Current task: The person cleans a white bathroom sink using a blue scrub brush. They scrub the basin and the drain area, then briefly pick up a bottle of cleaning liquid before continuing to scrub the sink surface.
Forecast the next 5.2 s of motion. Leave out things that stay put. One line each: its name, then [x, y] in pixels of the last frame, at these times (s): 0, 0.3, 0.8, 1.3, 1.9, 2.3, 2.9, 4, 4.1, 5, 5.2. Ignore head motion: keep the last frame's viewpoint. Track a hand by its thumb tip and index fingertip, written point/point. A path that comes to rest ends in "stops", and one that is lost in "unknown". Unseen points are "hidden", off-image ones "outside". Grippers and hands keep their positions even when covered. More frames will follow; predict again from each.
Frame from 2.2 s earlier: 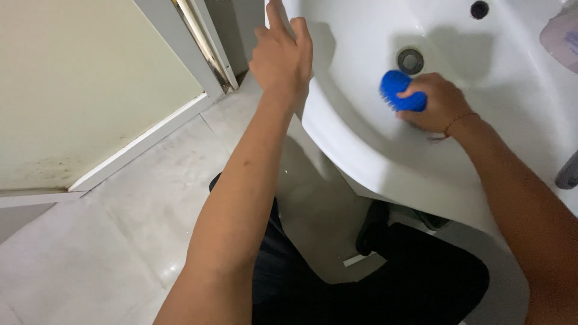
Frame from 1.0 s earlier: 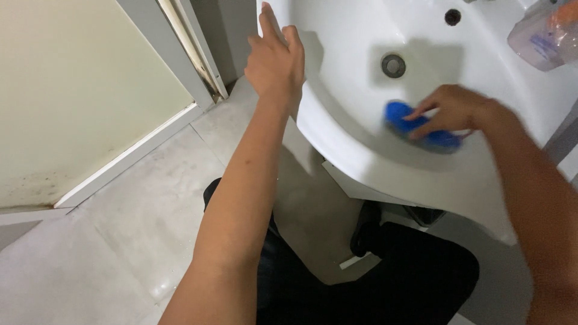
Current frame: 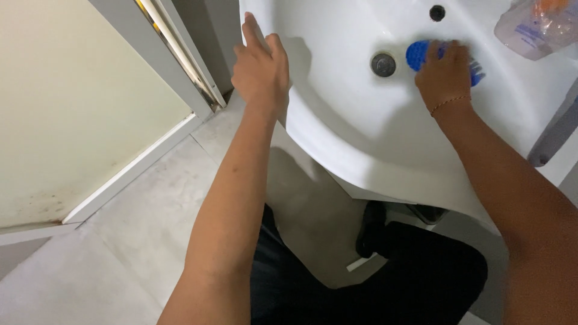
blue scrub brush: [443, 63] [481, 81] [437, 133] [360, 85] [377, 113] [329, 82] [392, 112] [331, 79] [327, 81] [344, 103] [377, 125]
right hand: [438, 78]/[437, 61] [477, 85]/[481, 78] [427, 142]/[421, 126] [350, 91]/[359, 77] [380, 130]/[371, 115] [320, 85]/[329, 69] [384, 124]/[392, 98] [326, 85]/[331, 64] [324, 89]/[326, 68] [341, 90]/[342, 96] [363, 115]/[370, 117]

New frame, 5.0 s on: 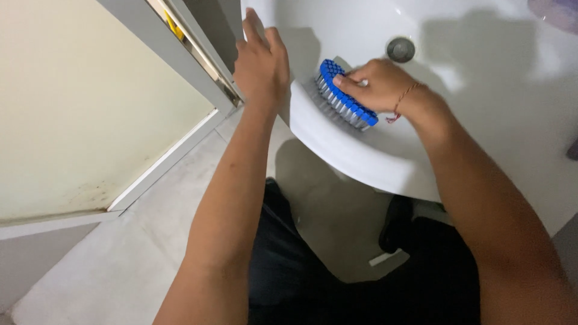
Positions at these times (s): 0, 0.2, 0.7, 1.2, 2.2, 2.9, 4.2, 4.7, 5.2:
blue scrub brush: [346, 95] [381, 117] [400, 73] [396, 99] [393, 80] [452, 65] [421, 122] [336, 89] [351, 107]
left hand: [268, 30]/[246, 10] [266, 34]/[245, 11] [266, 33]/[248, 14] [268, 33]/[248, 11] [270, 29]/[256, 17] [269, 30]/[254, 15] [260, 26]/[236, 5] [257, 30]/[234, 11] [262, 30]/[244, 9]
right hand: [341, 81]/[345, 87] [364, 107]/[375, 108] [387, 83]/[394, 69] [382, 115]/[384, 92] [383, 95]/[386, 80] [427, 86]/[459, 54] [422, 143]/[415, 110] [324, 91]/[342, 79] [363, 122]/[351, 97]

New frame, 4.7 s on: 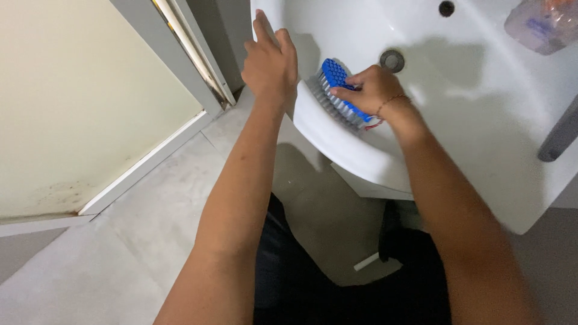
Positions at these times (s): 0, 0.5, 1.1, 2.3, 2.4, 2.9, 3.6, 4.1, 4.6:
blue scrub brush: [344, 93] [360, 109] [371, 110] [383, 88] [396, 86] [390, 113] [383, 118] [356, 100] [393, 122]
left hand: [278, 31]/[256, 12] [282, 31]/[265, 12] [283, 32]/[266, 13] [283, 35]/[264, 16] [284, 33]/[263, 14] [288, 39]/[271, 24] [283, 39]/[268, 32] [288, 40]/[269, 33] [298, 43]/[270, 30]
right hand: [333, 94]/[349, 85] [372, 123]/[359, 100] [370, 119]/[357, 93] [383, 104]/[383, 78] [398, 104]/[399, 75] [381, 124]/[375, 108] [374, 133]/[368, 115] [347, 110]/[339, 86] [385, 132]/[374, 111]

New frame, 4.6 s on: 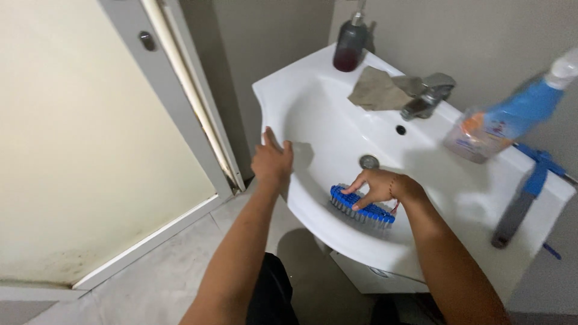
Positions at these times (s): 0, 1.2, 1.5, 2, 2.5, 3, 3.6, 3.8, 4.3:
blue scrub brush: [362, 207] [349, 205] [325, 179] [385, 211] [351, 180] [326, 190] [310, 172] [337, 197] [331, 199]
left hand: [287, 144]/[267, 133] [286, 144]/[271, 135] [281, 141]/[267, 133] [280, 139]/[265, 127] [278, 139]/[263, 125] [277, 137]/[263, 126] [277, 136]/[265, 126] stops
right hand: [355, 215]/[347, 197] [339, 206]/[336, 192] [313, 177]/[317, 164] [372, 218]/[365, 201] [337, 182]/[342, 166] [318, 186]/[316, 172] [309, 176]/[302, 158] [338, 205]/[328, 187] [324, 210]/[318, 187]

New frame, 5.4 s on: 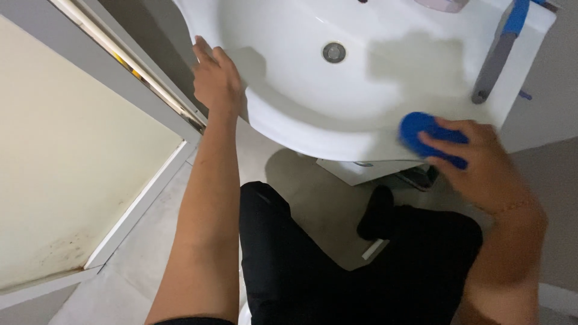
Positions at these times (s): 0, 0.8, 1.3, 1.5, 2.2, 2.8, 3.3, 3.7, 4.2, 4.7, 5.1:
blue scrub brush: [437, 143] [460, 130] [340, 143] [366, 147] [297, 131] [313, 146] [328, 126] [274, 95] [321, 110] [276, 84] [310, 111]
right hand: [434, 164]/[423, 139] [447, 144]/[457, 123] [332, 169]/[327, 149] [364, 172]/[354, 153] [299, 156]/[289, 141] [314, 171]/[305, 156] [334, 145]/[328, 133] [272, 96]/[265, 78] [311, 111]/[304, 101] [266, 84]/[264, 69] [313, 115]/[296, 103]

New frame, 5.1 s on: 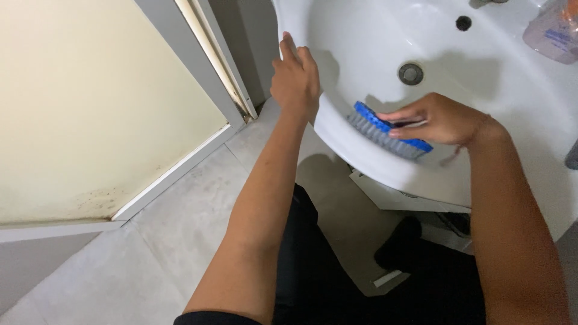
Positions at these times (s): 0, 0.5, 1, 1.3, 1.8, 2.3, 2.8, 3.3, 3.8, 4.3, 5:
blue scrub brush: [391, 131] [351, 101] [398, 139] [350, 102] [378, 124] [357, 110] [374, 123] [358, 102] [392, 127] [366, 106] [362, 102]
right hand: [394, 137]/[377, 119] [345, 102]/[343, 84] [393, 140]/[380, 123] [344, 97]/[342, 81] [378, 131]/[362, 110] [353, 113]/[347, 92] [379, 131]/[360, 107] [352, 106]/[351, 90] [389, 133]/[379, 119] [362, 116]/[358, 94] [363, 108]/[355, 87]

